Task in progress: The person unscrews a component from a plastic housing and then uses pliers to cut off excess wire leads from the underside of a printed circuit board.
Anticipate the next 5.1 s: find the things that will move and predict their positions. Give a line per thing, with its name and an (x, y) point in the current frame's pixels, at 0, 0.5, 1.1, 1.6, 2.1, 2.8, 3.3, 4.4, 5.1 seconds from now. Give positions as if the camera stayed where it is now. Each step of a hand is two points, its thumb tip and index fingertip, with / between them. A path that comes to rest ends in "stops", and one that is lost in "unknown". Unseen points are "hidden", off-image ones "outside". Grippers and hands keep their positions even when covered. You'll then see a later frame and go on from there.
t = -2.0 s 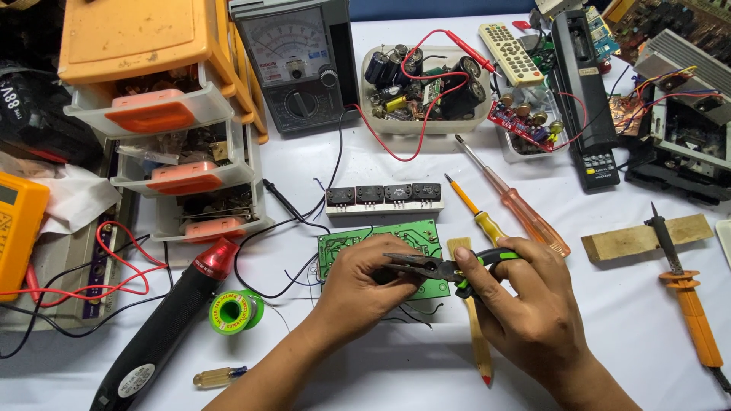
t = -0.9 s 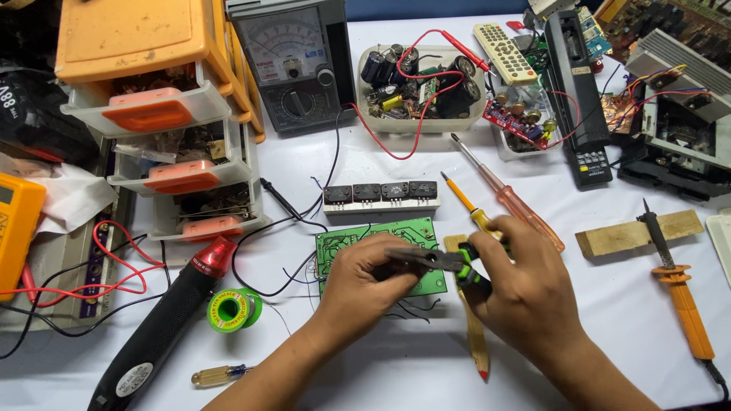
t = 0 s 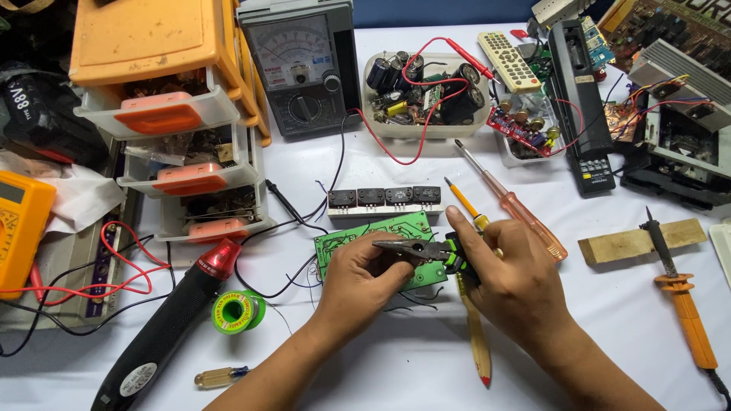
green and black long-nose pliers: (443, 251) (447, 254) (454, 261) (448, 257) (493, 214) (452, 249) (450, 265) (447, 251) (445, 257)
left hand: (408, 264)/(419, 254) (423, 266)/(420, 262) (418, 274)/(425, 263) (419, 266)/(428, 261) (414, 255)/(420, 238) (412, 262)/(419, 251) (392, 277)/(419, 251) (411, 258)/(418, 249) (405, 269)/(416, 258)
right hand: (484, 248)/(454, 212) (469, 237)/(456, 211) (465, 245)/(472, 232) (473, 273)/(456, 257) (493, 238)/(497, 182) (477, 241)/(452, 227) (473, 252)/(451, 247) (471, 250)/(456, 230) (463, 252)/(449, 239)

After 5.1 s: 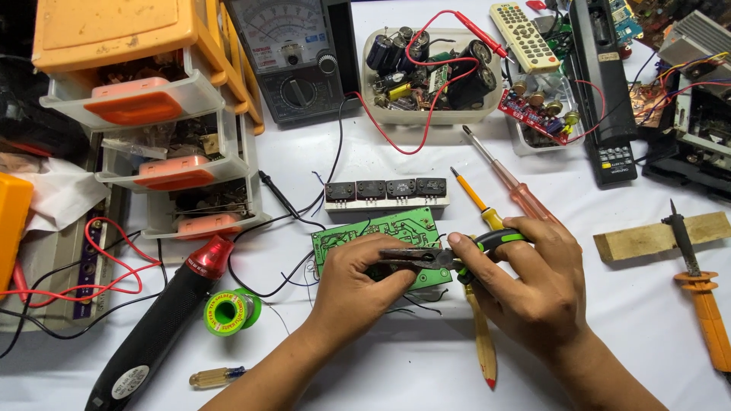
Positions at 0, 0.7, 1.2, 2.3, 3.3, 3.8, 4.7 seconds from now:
green and black long-nose pliers: (450, 259) (452, 260) (455, 264) (510, 218) (484, 247) (472, 250) (438, 272)
green printed circuit board: (382, 253) (383, 252) (383, 255) (381, 262) (381, 262) (376, 269) (379, 263)
left hand: (407, 271)/(418, 259) (409, 272)/(420, 257) (410, 272)/(422, 263) (423, 331)/(424, 308) (400, 275)/(398, 271) (396, 272)/(399, 267) (399, 291)/(407, 275)
right hand: (470, 253)/(454, 239) (468, 252)/(456, 240) (468, 253)/(460, 246) (500, 223)/(507, 197) (496, 245)/(484, 225) (487, 250)/(474, 228) (458, 267)/(442, 248)

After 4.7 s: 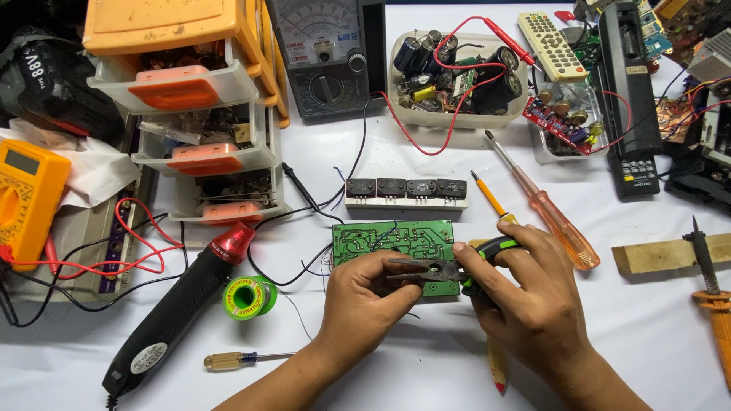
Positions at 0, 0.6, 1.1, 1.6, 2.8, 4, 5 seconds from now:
green and black long-nose pliers: (455, 271) (453, 276) (454, 277) (455, 278) (452, 274) (545, 210) (459, 264)
left hand: (414, 287)/(422, 272) (414, 291)/(420, 277) (413, 292)/(420, 282) (415, 288)/(423, 282) (415, 285)/(421, 279) (427, 285)/(431, 262) (411, 272)/(414, 267)
right hand: (474, 267)/(460, 247) (474, 270)/(458, 254) (472, 270)/(459, 256) (471, 277)/(460, 261) (469, 270)/(453, 253) (521, 233)/(532, 191) (476, 263)/(461, 245)

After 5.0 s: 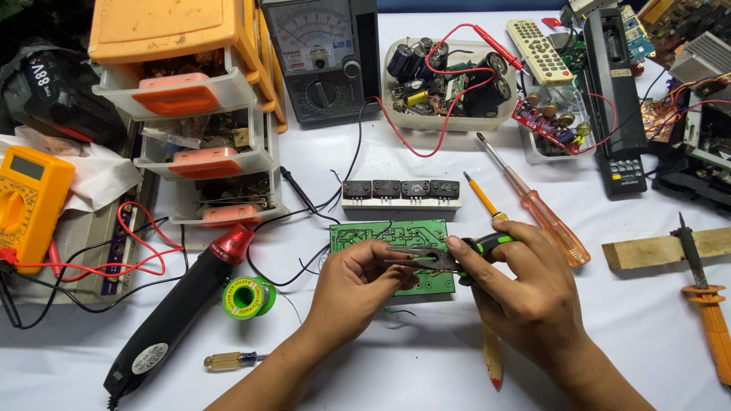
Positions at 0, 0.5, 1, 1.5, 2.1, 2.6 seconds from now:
green and black long-nose pliers: (452, 260) (441, 264) (440, 269) (443, 270) (476, 261) (532, 250)
left hand: (406, 269)/(410, 265) (413, 282)/(417, 270) (413, 284)/(413, 280) (415, 280)/(425, 272) (417, 278)/(422, 272) (373, 311)/(373, 257)
right hand: (469, 259)/(454, 241) (460, 258)/(442, 248) (462, 260)/(441, 254) (469, 267)/(451, 246) (509, 300)/(462, 240) (541, 278)/(528, 254)

